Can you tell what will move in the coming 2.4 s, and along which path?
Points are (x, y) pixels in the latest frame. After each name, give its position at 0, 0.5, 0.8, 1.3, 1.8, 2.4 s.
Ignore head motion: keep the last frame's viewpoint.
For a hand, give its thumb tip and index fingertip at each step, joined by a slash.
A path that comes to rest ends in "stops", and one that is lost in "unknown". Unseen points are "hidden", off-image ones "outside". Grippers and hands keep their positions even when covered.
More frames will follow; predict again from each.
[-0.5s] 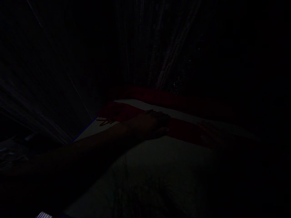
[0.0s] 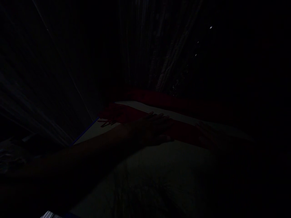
left hand: (171, 140)/(173, 123) (172, 126)/(173, 117) (169, 130)/(168, 117) (169, 133)/(167, 117) stops

